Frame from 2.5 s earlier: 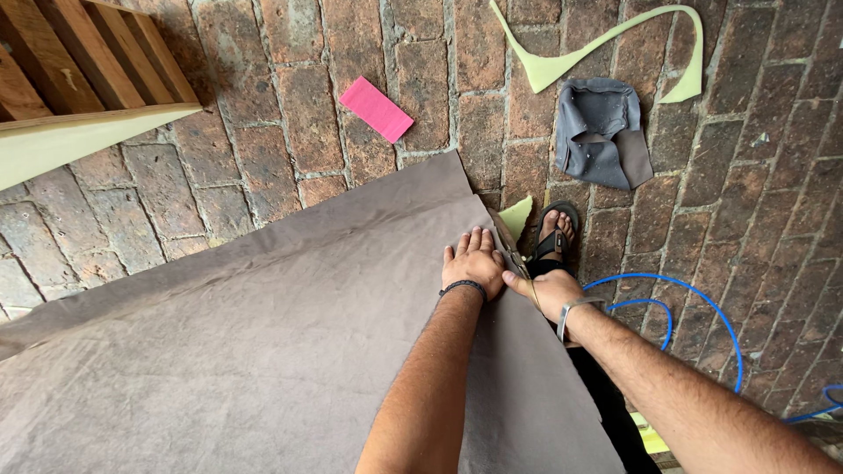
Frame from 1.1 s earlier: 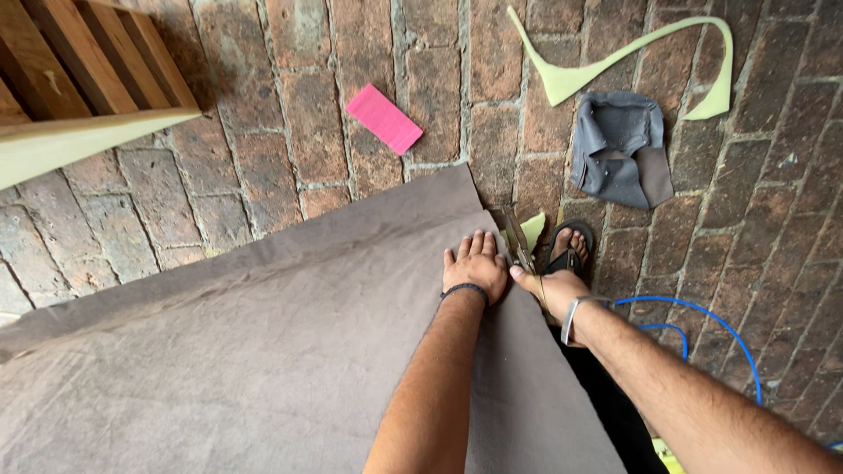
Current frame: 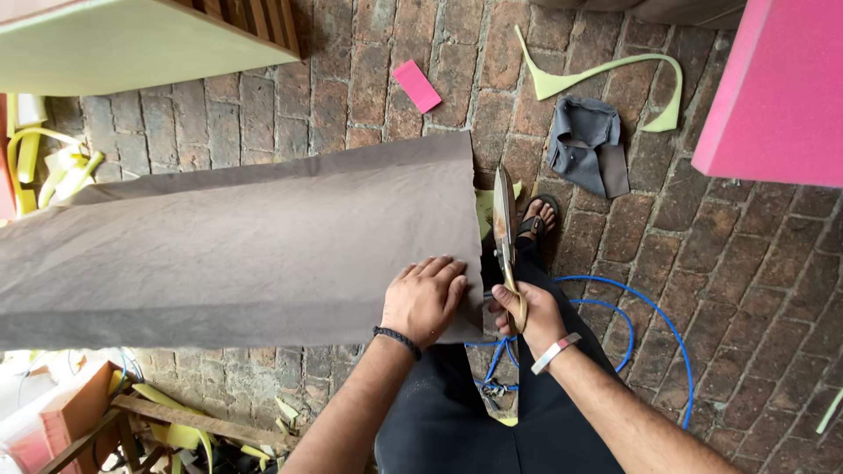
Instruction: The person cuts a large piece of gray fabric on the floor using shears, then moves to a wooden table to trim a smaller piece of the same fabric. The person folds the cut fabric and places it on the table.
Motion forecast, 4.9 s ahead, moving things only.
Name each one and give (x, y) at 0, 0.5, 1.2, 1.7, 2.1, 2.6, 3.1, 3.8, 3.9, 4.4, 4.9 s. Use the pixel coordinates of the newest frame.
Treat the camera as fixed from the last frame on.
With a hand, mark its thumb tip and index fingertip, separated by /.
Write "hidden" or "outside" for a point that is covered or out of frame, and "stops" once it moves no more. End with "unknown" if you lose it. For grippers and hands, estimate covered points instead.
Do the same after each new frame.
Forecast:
large brass-handled shears: (507, 257) (507, 246) (546, 234) (573, 253) (591, 267) (543, 216) (523, 199) (465, 307) (411, 327) outside outside
small dark gray seamed fabric piece: (587, 146) (587, 146) (587, 146) (587, 146) (587, 146) (587, 146) (593, 144) (501, 266) (439, 293) outside outside
left hand: (460, 279)/(460, 261) (447, 245)/(446, 244) (422, 178)/(416, 189) (424, 209)/(420, 212) (528, 299)/(536, 281) (554, 210)/(543, 208) (542, 193)/(538, 180) (498, 318)/(471, 289) (438, 335)/(397, 298) outside outside
right hand: (496, 288)/(494, 298) (475, 289)/(487, 289) (516, 279)/(521, 279) (552, 291)/(555, 296) (570, 294)/(574, 303) (573, 241)/(562, 222) (555, 111)/(551, 112) (523, 329)/(500, 299) (456, 339)/(432, 318) outside outside

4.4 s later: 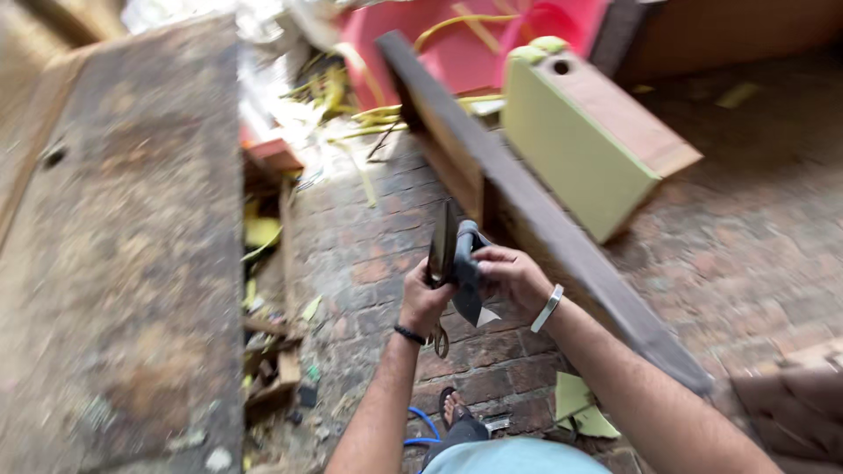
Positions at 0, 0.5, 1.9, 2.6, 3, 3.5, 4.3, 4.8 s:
large brass-handled shears: (440, 274) (267, 291) (202, 228) (215, 148) (245, 145) (240, 151) (255, 149) (264, 133)
small dark gray seamed fabric piece: (468, 273) (305, 276) (165, 235) (163, 225) (163, 224) (164, 210) (172, 207) (177, 199)
left hand: (458, 280)/(454, 264) (284, 283)/(274, 284) (213, 219)/(204, 230) (231, 144)/(229, 155) (234, 179)/(227, 186) (218, 183)/(222, 184) (231, 172)/(233, 177) (229, 165)/(232, 166)
right hand: (480, 265)/(469, 260) (324, 240)/(321, 242) (183, 159)/(190, 165) (184, 143)/(188, 154) (225, 160)/(229, 166) (226, 170)/(230, 168) (236, 165)/(241, 163) (238, 147)/(248, 154)

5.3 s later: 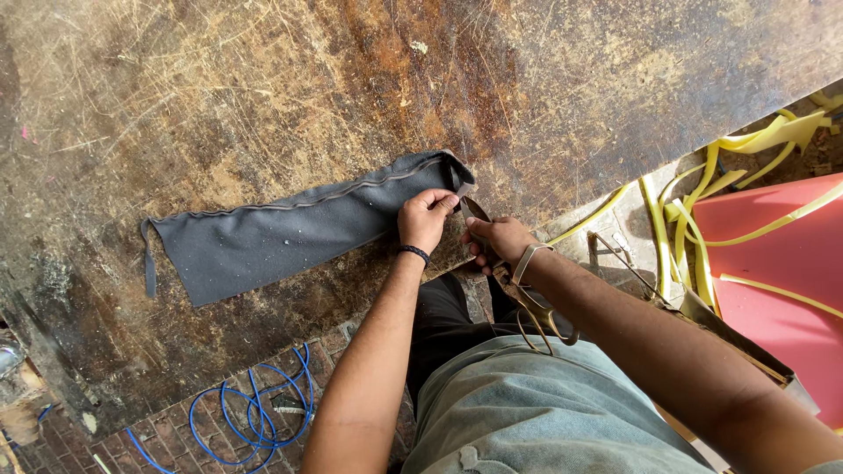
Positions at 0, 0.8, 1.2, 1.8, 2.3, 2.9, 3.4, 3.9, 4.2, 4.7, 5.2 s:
large brass-handled shears: (503, 270) (498, 271) (509, 239) (514, 224) (528, 257) (519, 259) (521, 256) (511, 235) (532, 232) (532, 254) (523, 255)
small dark gray seamed fabric piece: (314, 228) (311, 228) (310, 229) (314, 232) (321, 233) (323, 234) stops
left hand: (455, 196)/(453, 196) (454, 196)/(452, 198) (453, 191)/(456, 194) (423, 178)/(430, 179) (445, 173)/(450, 176) (456, 181)/(460, 184) (453, 181)/(458, 184) (452, 180)/(457, 183) (377, 162)/(376, 156) (439, 198)/(425, 192) (448, 194)/(443, 179)
right hand: (469, 220)/(466, 244) (464, 222)/(465, 242) (462, 197)/(481, 216) (469, 207)/(482, 213) (485, 215)/(482, 233) (482, 205)/(483, 231) (487, 202)/(490, 226) (468, 198)/(481, 207) (483, 209)/(495, 213) (479, 213)/(481, 229) (469, 221)/(475, 233)

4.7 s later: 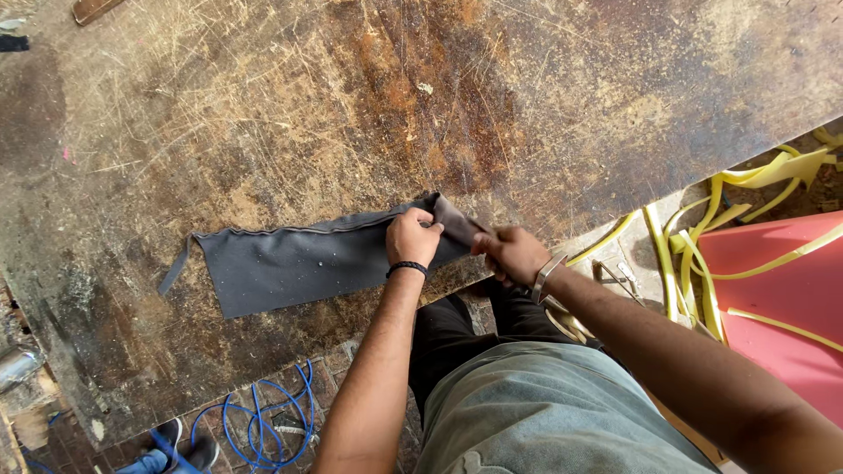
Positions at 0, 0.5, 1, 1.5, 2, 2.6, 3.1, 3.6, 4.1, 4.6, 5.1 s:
large brass-handled shears: (529, 282) (520, 282) (517, 283) (519, 280) (513, 279) (511, 250) (527, 229) (528, 276) (534, 272) (532, 264) (530, 262)
left hand: (442, 224)/(429, 218) (450, 221)/(446, 207) (452, 221)/(443, 206) (456, 224)/(446, 208) (455, 221)/(446, 209) (461, 225)/(454, 215) (439, 225)/(434, 221) (464, 231)/(457, 226) (472, 235)/(464, 231) (476, 234)/(469, 232) (476, 232)/(474, 233)
right hand: (479, 240)/(481, 255) (469, 248)/(475, 259) (471, 245)/(478, 260) (473, 242)/(482, 261) (469, 241)/(480, 262) (469, 237)/(484, 239) (490, 215)/(507, 200) (486, 260)/(499, 273) (491, 259)/(503, 272) (493, 250)/(513, 258) (494, 250)/(520, 266)

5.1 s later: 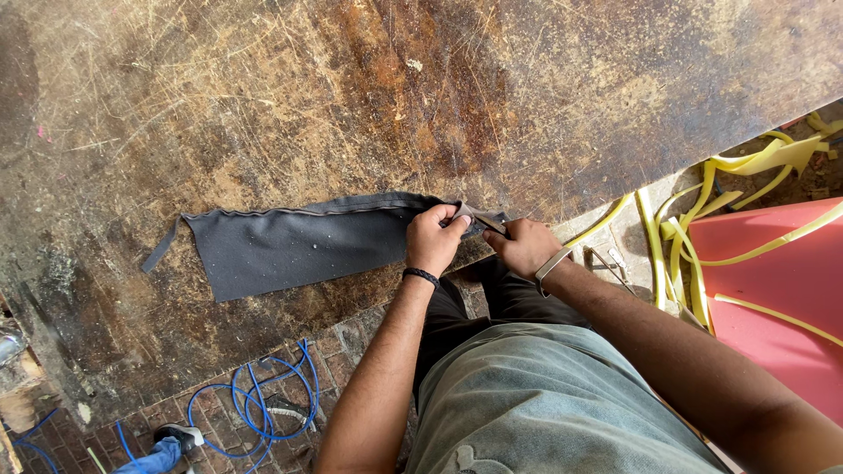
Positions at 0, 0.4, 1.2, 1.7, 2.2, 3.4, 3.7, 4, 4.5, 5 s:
large brass-handled shears: (520, 246) (519, 245) (511, 207) (489, 211) (475, 182) (504, 215) stops
left hand: (466, 216)/(464, 216) (462, 216)/(459, 216) (403, 210)/(394, 213) (442, 214)/(432, 207) (416, 196)/(410, 188) (445, 198)/(435, 188) (447, 203)/(436, 188) (452, 202)/(439, 186) (457, 199)/(444, 184) (460, 193)/(448, 182)
right hand: (484, 234)/(510, 251) (481, 237)/(500, 250) (473, 201)/(495, 198) (451, 215)/(454, 198) (440, 187)/(444, 175) (465, 217)/(483, 224) (465, 219)/(487, 228) (467, 215)/(489, 218) (468, 209)/(491, 215) (469, 205)/(494, 222)

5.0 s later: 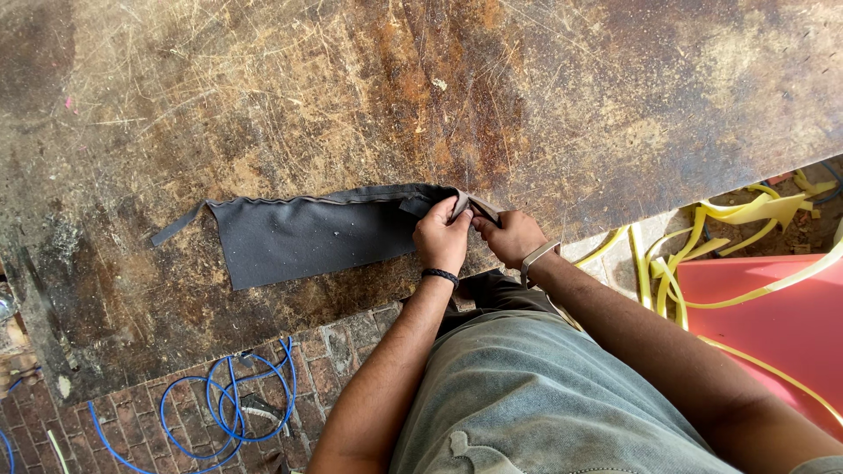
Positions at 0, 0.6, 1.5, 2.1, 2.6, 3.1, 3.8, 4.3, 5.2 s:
large brass-handled shears: (511, 234) (511, 237) (515, 197) (510, 233) (510, 232) (511, 233) (505, 226) (573, 167) (517, 120)
small dark gray seamed fabric piece: (349, 232) (348, 232) (351, 231) (358, 231) (359, 233) (359, 233) (358, 233) (404, 213) (411, 209)
left hand: (468, 208)/(457, 196) (468, 209)/(463, 197) (435, 202)/(427, 199) (456, 205)/(446, 198) (462, 211)/(456, 207) (461, 206)/(452, 203) (462, 209)/(454, 207) (308, 222)/(306, 225) (446, 202)/(438, 203)
right hand: (475, 220)/(496, 239) (476, 221)/(489, 237) (475, 198)/(493, 192) (473, 228)/(489, 241) (477, 224)/(499, 231) (475, 222)/(494, 228) (464, 222)/(470, 185) (520, 167)/(546, 165) (437, 157)/(438, 123)

